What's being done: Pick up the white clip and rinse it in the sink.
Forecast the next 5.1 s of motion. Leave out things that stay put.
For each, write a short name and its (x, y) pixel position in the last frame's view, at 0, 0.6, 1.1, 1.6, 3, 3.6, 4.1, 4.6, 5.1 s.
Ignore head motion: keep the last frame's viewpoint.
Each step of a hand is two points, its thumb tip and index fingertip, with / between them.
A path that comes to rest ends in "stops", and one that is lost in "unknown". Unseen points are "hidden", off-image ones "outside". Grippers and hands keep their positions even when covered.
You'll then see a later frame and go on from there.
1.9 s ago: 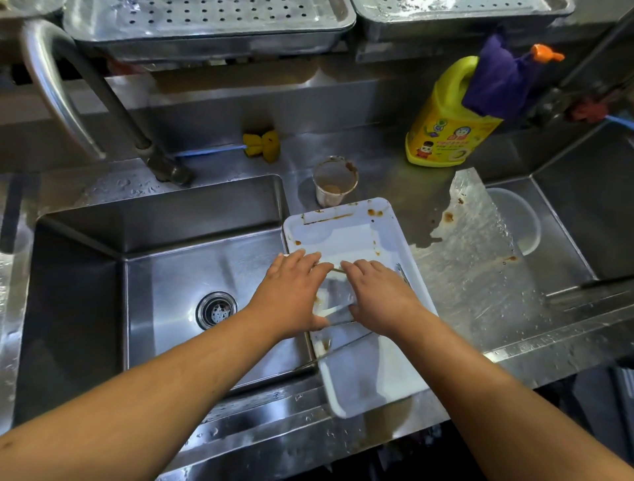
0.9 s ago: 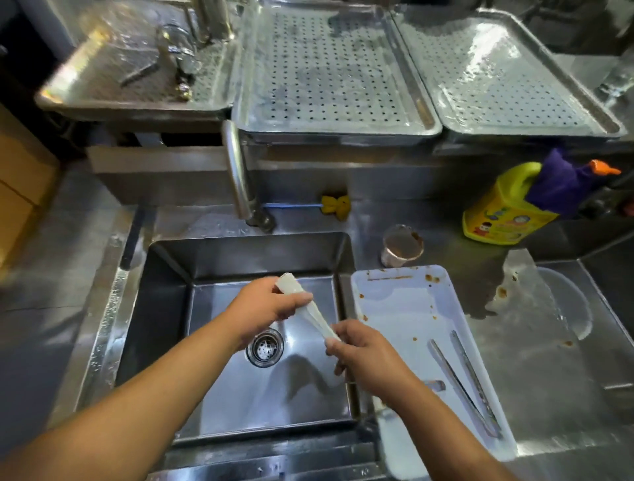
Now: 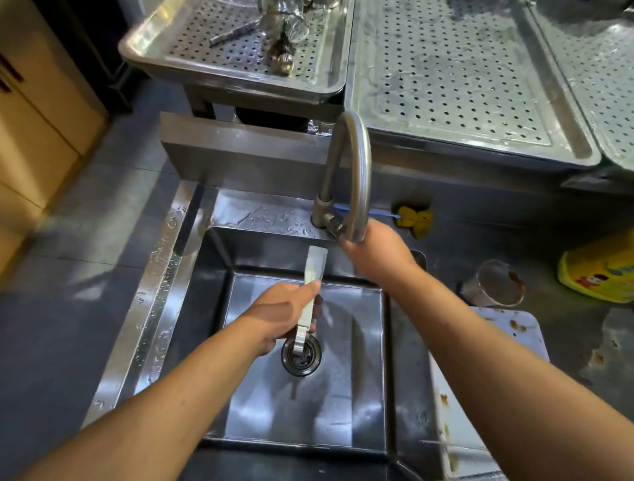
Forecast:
white plastic tongs: (308, 300) (309, 306) (310, 307) (311, 306) (312, 315) (314, 306) (307, 316) (309, 313) (316, 315)
left hand: (318, 280)/(321, 305) (321, 286)/(322, 311) (321, 286)/(323, 311) (323, 283)/(324, 309) (323, 293)/(324, 316) (327, 283)/(330, 305) (318, 293)/(323, 319) (309, 290)/(311, 312) (308, 291)/(320, 316)
right hand: (342, 233)/(341, 234) (331, 218)/(333, 230) (338, 230)/(337, 237) (335, 224)/(337, 238) (323, 270)/(312, 284) (329, 260)/(313, 282) (318, 277)/(307, 290) (320, 293)/(310, 289) (317, 293)/(306, 288)

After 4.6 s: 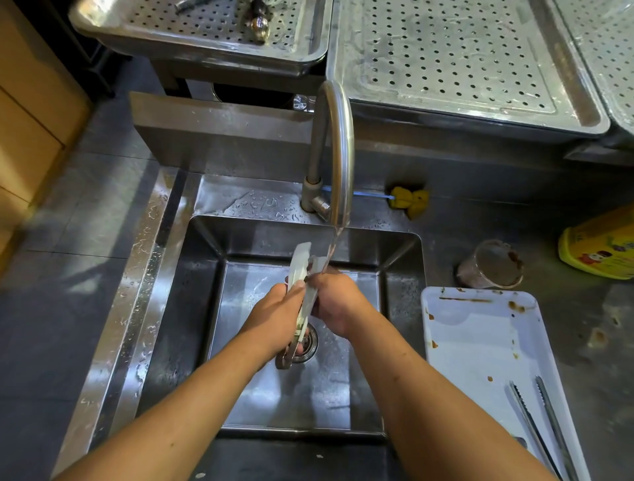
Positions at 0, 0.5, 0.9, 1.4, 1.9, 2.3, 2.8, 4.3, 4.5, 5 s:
white plastic tongs: (299, 303) (306, 304) (317, 287) (344, 294) (320, 280) (297, 278) (304, 295) (319, 266) (313, 275) (316, 289)
left hand: (298, 278)/(300, 301) (297, 280)/(311, 305) (312, 275)/(305, 285) (316, 246)/(317, 271) (299, 244)/(292, 260) (291, 258)/(291, 258) (305, 276)/(290, 300) (314, 272)/(299, 283) (307, 274)/(310, 294) (326, 304)/(323, 299)
right hand: (311, 280)/(301, 276) (307, 281)/(296, 276) (328, 272)/(337, 257) (355, 275)/(361, 261) (338, 266)/(331, 271) (311, 270)/(303, 268) (313, 290)/(297, 297) (321, 252)/(310, 264) (311, 256)/(306, 263) (314, 253)/(310, 266)

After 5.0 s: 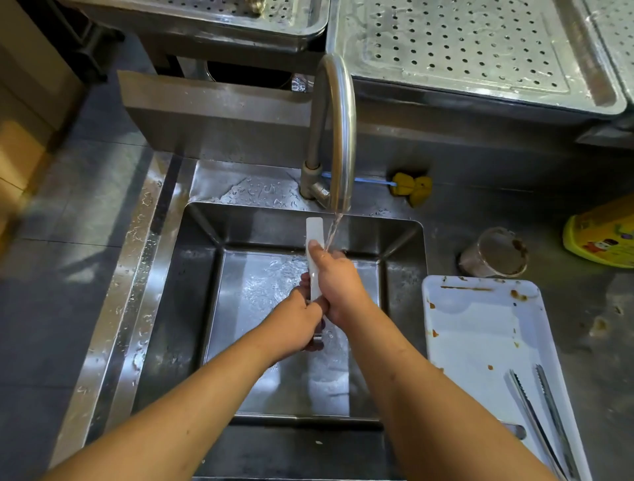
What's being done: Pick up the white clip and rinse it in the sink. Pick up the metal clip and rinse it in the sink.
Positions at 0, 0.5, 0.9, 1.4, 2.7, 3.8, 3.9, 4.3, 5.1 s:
white plastic tongs: (315, 278) (315, 267) (319, 264) (337, 304) (332, 331) (342, 348) stops
metal tongs: (513, 430) (513, 430) (513, 430) (513, 430) (513, 430) (513, 430) (512, 443) outside (440, 413)
left hand: (325, 293)/(322, 288) (323, 274)/(328, 288) (317, 264)/(309, 293) (338, 204)/(328, 194) (325, 185)/(316, 186) (360, 342)/(349, 305) (382, 409)/(366, 358) outside/(380, 455) outside/(355, 463)
right hand: (314, 241)/(309, 254) (314, 237)/(316, 246) (315, 247)/(314, 253) (329, 282)/(345, 284) (320, 342)/(360, 314) (441, 381)/(428, 360) (471, 414)/(456, 374) (500, 465)/(479, 417) (397, 383)/(410, 357)

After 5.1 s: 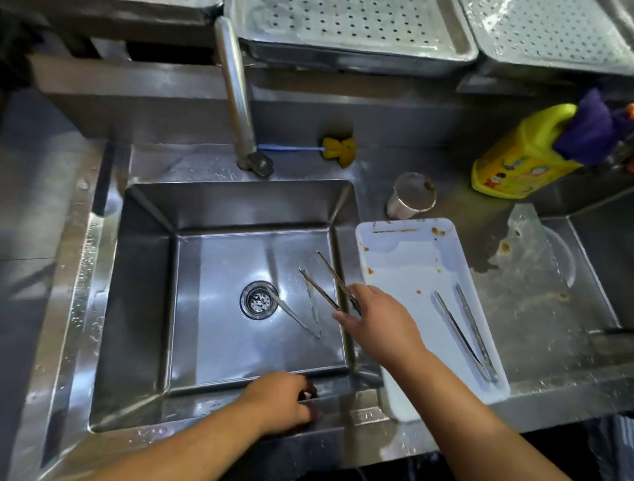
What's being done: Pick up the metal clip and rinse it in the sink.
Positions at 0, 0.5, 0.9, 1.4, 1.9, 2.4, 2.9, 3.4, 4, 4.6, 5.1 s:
metal tongs: (334, 288) (292, 280) (254, 264) (238, 242) (241, 257) (244, 255) (249, 254) (250, 252) (252, 249) (248, 249) (251, 244)
metal faucet handle: (262, 166) (262, 166) (262, 166) (262, 166) (257, 159) (255, 158) (255, 159) (254, 158) stops
left hand: (319, 411)/(312, 389) (274, 373)/(274, 383) (245, 245)/(254, 255) (234, 218)/(241, 228) (238, 229)/(246, 240) (242, 226)/(248, 237) (247, 226)/(252, 236) (248, 223)/(255, 233) (252, 222)/(261, 235) (248, 222)/(259, 224) (249, 251)/(253, 251)
right hand: (332, 307)/(344, 287) (284, 275)/(288, 278) (248, 263)/(243, 267) (250, 213)/(255, 226) (239, 150)/(245, 160) (242, 148)/(249, 161) (248, 150)/(252, 165) (245, 150)/(253, 167) (247, 207)/(241, 218) (247, 198)/(235, 213) (257, 199)/(242, 208)

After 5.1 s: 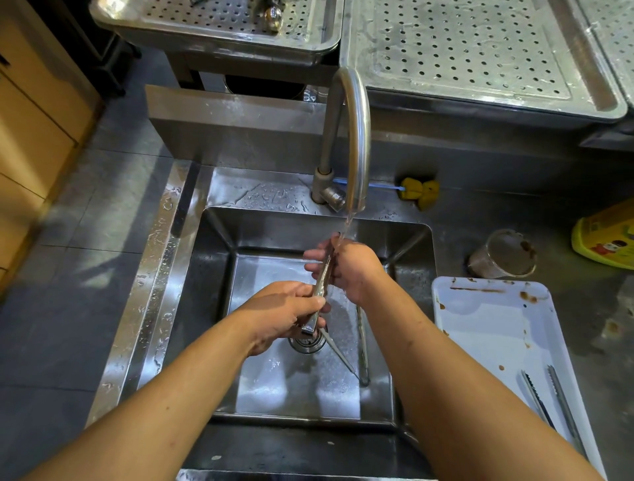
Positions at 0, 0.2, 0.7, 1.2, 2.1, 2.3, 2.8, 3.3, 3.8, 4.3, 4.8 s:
metal tongs: (321, 288) (322, 277) (331, 258) (312, 275) (346, 282) (329, 274) (331, 252) (332, 261) (322, 256) (315, 239) (321, 229)
left hand: (322, 300)/(326, 299) (323, 292)/(327, 294) (322, 273)/(325, 283) (305, 280)/(318, 286) (335, 267)/(343, 263) (323, 259)/(331, 257) (324, 235)/(333, 250) (331, 233)/(340, 255) (333, 245)/(339, 267) (337, 249)/(330, 257) (334, 239)/(336, 247)
right hand: (334, 241)/(317, 248) (325, 242)/(316, 242) (328, 238)/(318, 260) (320, 255)/(308, 261) (348, 256)/(342, 269) (333, 257)/(335, 261) (332, 256)/(324, 280) (328, 276)/(329, 279) (329, 281)/(331, 266) (336, 261)/(322, 269) (334, 260)/(333, 254)

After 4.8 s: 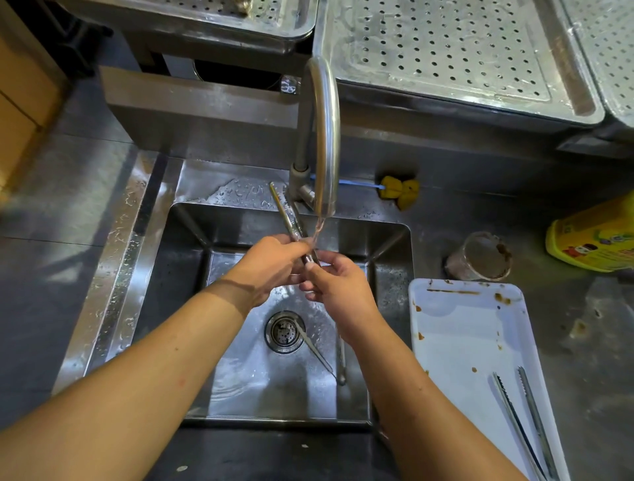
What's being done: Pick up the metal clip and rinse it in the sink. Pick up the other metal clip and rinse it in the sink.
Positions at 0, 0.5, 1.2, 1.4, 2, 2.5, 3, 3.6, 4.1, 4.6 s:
metal tongs: (295, 230) (298, 253) (315, 274) (321, 273) (309, 263) (292, 288) (269, 341) (262, 359) stops
left hand: (309, 240)/(311, 249) (292, 257)/(300, 263) (288, 242)/(297, 244) (313, 265)/(315, 260) (323, 261)/(322, 274) (301, 281)/(296, 281) (263, 352)/(256, 336) (249, 364)/(253, 350) (246, 363)/(251, 345) (244, 366)/(249, 348)
right hand: (308, 263)/(307, 257) (303, 271)/(307, 279) (322, 292)/(322, 313) (330, 290)/(327, 309) (314, 284)/(312, 283) (321, 219)/(313, 224) (309, 188)/(299, 192) (336, 261)/(346, 217) (327, 253)/(336, 221) (324, 253)/(342, 215)

